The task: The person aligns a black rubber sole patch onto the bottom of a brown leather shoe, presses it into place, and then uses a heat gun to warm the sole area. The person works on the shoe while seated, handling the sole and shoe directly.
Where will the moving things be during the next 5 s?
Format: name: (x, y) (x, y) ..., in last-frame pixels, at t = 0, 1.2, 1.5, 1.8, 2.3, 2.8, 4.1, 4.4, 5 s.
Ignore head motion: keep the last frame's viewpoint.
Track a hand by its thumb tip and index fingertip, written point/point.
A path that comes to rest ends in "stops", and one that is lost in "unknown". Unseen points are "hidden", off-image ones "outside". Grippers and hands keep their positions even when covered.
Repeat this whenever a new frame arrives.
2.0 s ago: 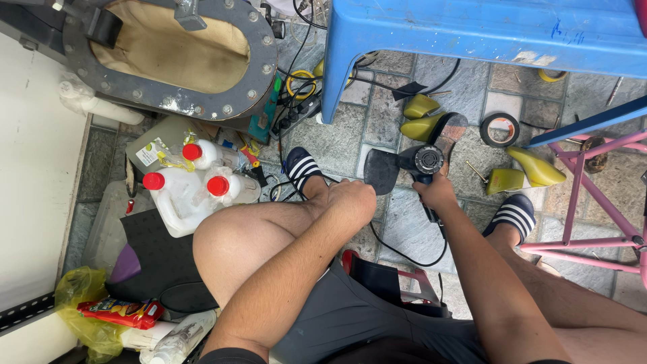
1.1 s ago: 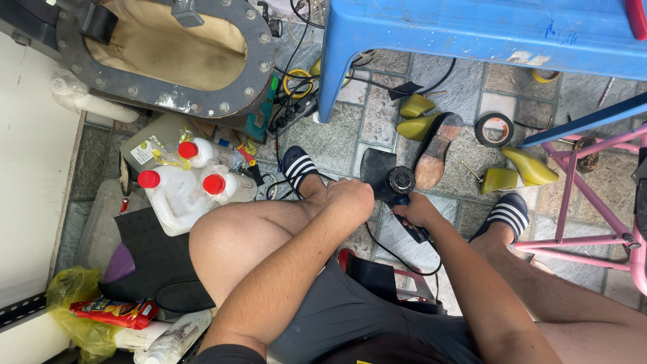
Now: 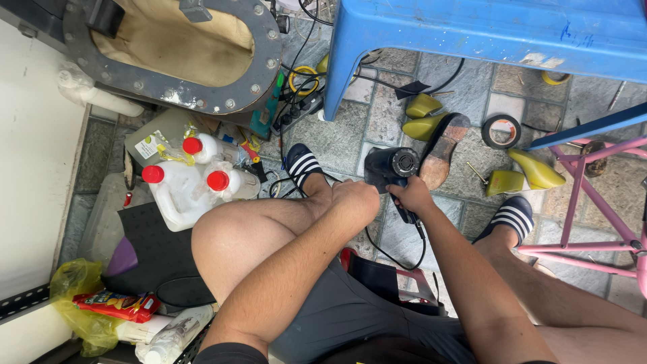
black hair-dryer-style heat gun: (400, 166) (415, 160) (401, 159) (399, 174) (405, 179) (420, 179) (396, 181) (408, 177) (403, 163)
left hand: (363, 211)/(364, 204) (362, 213)/(364, 206) (362, 214)/(365, 207) (368, 208)/(370, 201) (362, 212)/(366, 206) (360, 214)/(365, 210) (359, 225)/(361, 220) (356, 222)/(360, 216) (358, 222)/(362, 214)
right hand: (388, 187)/(399, 192) (401, 178)/(413, 179) (387, 178)/(397, 182) (389, 200)/(398, 198) (394, 202)/(402, 205) (413, 204)/(423, 203) (389, 207)/(398, 206) (402, 199)/(413, 195) (392, 184)/(405, 186)

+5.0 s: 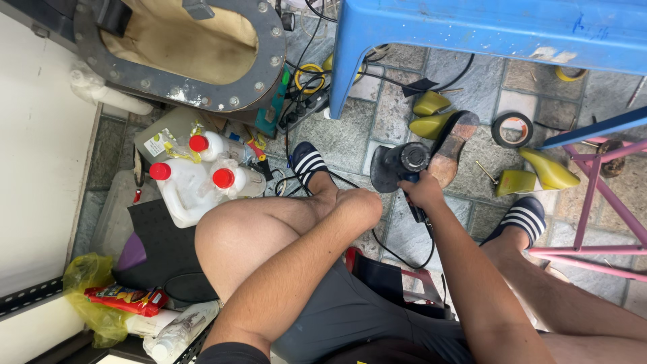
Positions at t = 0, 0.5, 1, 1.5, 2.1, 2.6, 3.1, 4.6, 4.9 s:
black hair-dryer-style heat gun: (410, 161) (395, 169) (426, 175) (435, 156) (409, 147) (405, 168) (419, 184) (428, 164) (408, 159)
right hand: (399, 182)/(412, 184) (389, 196)/(400, 195) (419, 203)/(429, 202) (422, 178)/(433, 179) (395, 169)/(405, 170) (394, 192)/(406, 193) (410, 210)/(418, 210) (415, 186)/(428, 188) (395, 180)/(406, 185)

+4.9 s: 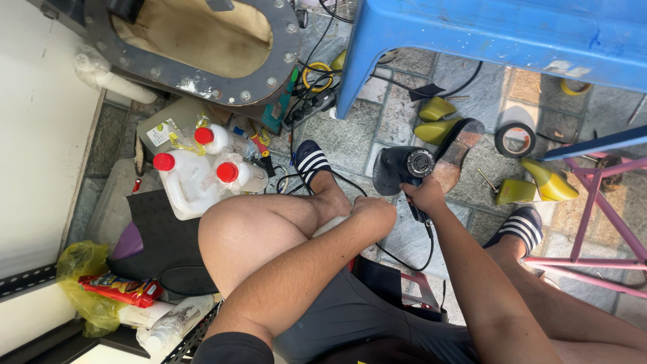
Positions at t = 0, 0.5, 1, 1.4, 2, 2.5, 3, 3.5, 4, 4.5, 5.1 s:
black hair-dryer-style heat gun: (416, 166) (419, 190) (432, 172) (408, 167) (421, 193) (421, 162) (404, 188) (424, 180) (407, 195) (430, 171) (417, 157)
left hand: (379, 226)/(383, 217) (377, 239)/(382, 227) (379, 238)/(387, 223) (378, 240)/(381, 227) (376, 240)/(381, 229) (374, 242)/(379, 229) stops
right hand: (401, 186)/(412, 192) (412, 218)/(421, 219) (423, 193)/(435, 189) (395, 185)/(408, 192) (413, 217)/(423, 217) (406, 179)/(419, 184) (395, 212)/(405, 212) (410, 198)/(424, 197) (400, 221)/(412, 219) (418, 192)/(432, 188) (400, 178)/(412, 179)

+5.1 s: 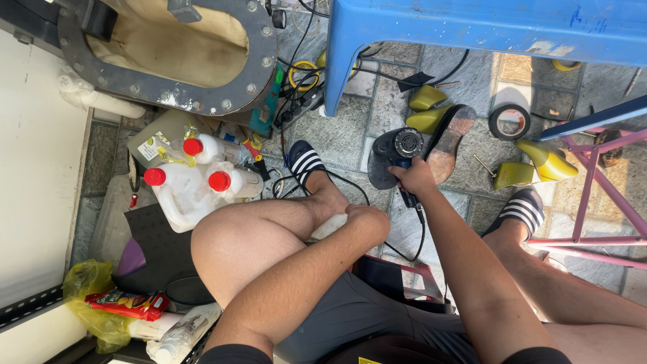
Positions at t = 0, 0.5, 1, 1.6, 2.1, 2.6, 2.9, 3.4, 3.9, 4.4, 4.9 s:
black hair-dryer-style heat gun: (404, 147) (396, 161) (406, 189) (417, 153) (395, 165) (413, 180) (419, 153) (390, 158) (414, 164) (405, 145) (407, 146)
right hand: (389, 169)/(402, 169) (384, 183)/(396, 183) (397, 213)/(407, 213) (404, 176)/(417, 176) (383, 187)/(394, 188) (404, 205)/(416, 203) (406, 175)/(418, 175) (381, 185)/(393, 184) (410, 190)/(421, 186) (391, 166)/(404, 168) (393, 168)/(404, 170)

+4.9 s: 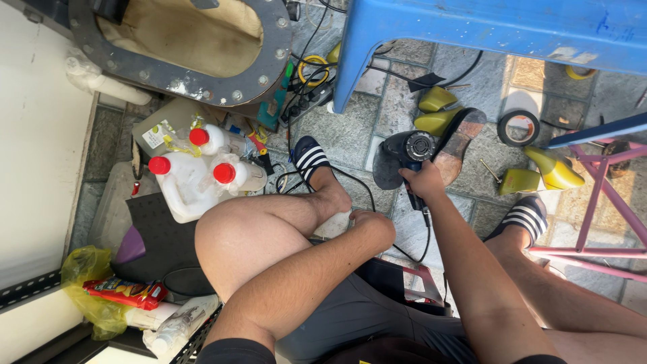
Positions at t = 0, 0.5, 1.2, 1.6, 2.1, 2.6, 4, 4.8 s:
black hair-dryer-style heat gun: (416, 150) (419, 160) (426, 196) (432, 196) (421, 201) (435, 186) (394, 183) (433, 170)
left hand: (370, 250)/(375, 236) (365, 191)/(364, 182) (375, 180)/(384, 163) (374, 185)/(383, 172) (369, 183)/(382, 171) (374, 182)/(384, 168) (339, 182)/(343, 151) (340, 192)/(343, 163)
right hand: (400, 171)/(411, 174) (401, 178)/(408, 184) (411, 215)/(418, 222) (414, 211)/(418, 222) (407, 221)/(414, 226) (421, 204)/(430, 205) (388, 208)/(399, 203) (417, 191)/(430, 192)

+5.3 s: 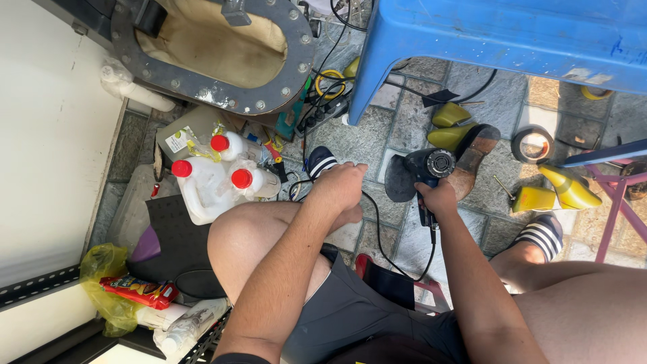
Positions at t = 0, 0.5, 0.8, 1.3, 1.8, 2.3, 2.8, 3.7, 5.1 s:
black hair-dryer-style heat gun: (435, 166) (426, 172) (423, 182) (424, 197) (450, 185) (432, 172) (432, 187) (432, 186) (422, 173)
left hand: (350, 186)/(362, 170) (354, 195)/(363, 175) (359, 196)/(371, 177) (360, 200)/(375, 178) (359, 211)/(372, 180) (355, 206)/(366, 179) (358, 206)/(371, 184) (355, 195)/(365, 180) (356, 208)/(360, 185)
right hand: (417, 186)/(429, 186) (409, 192)/(419, 194) (410, 205)/(419, 208) (416, 224)/(426, 221) (434, 204)/(446, 207) (412, 188)/(420, 192) (416, 208)/(422, 208) (413, 202)/(420, 209) (406, 194)/(417, 196)

